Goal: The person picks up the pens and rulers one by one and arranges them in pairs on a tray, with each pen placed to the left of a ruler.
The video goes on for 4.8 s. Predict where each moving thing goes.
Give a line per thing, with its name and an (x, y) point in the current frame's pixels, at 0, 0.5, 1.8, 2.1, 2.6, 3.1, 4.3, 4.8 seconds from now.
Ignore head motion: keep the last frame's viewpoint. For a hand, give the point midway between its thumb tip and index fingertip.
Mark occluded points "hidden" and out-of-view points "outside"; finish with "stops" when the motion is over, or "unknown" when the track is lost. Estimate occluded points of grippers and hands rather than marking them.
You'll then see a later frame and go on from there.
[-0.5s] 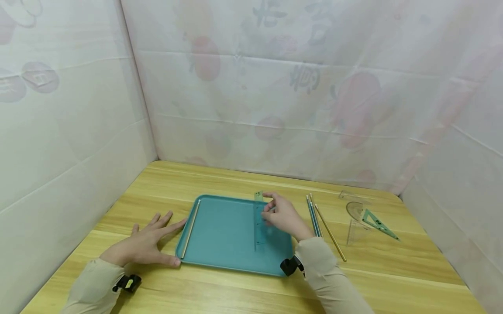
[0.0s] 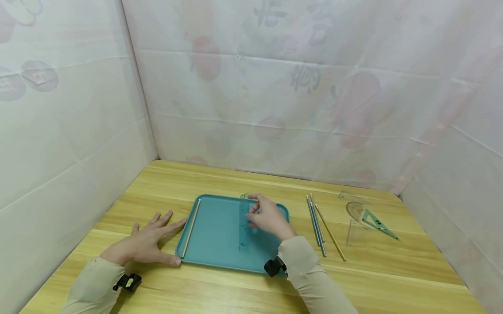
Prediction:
green straight ruler: (244, 222) (229, 225) (204, 228) (201, 229) (196, 230) stops
right hand: (253, 207) (238, 210) (215, 214) (212, 215) (209, 216) (208, 217) (215, 217) (231, 213)

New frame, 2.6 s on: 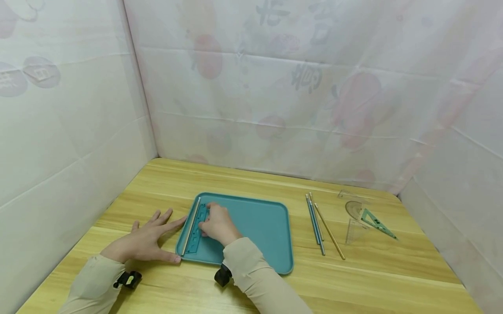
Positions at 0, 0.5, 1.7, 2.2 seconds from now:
right hand: (209, 214) (208, 216) (215, 216) (230, 212)

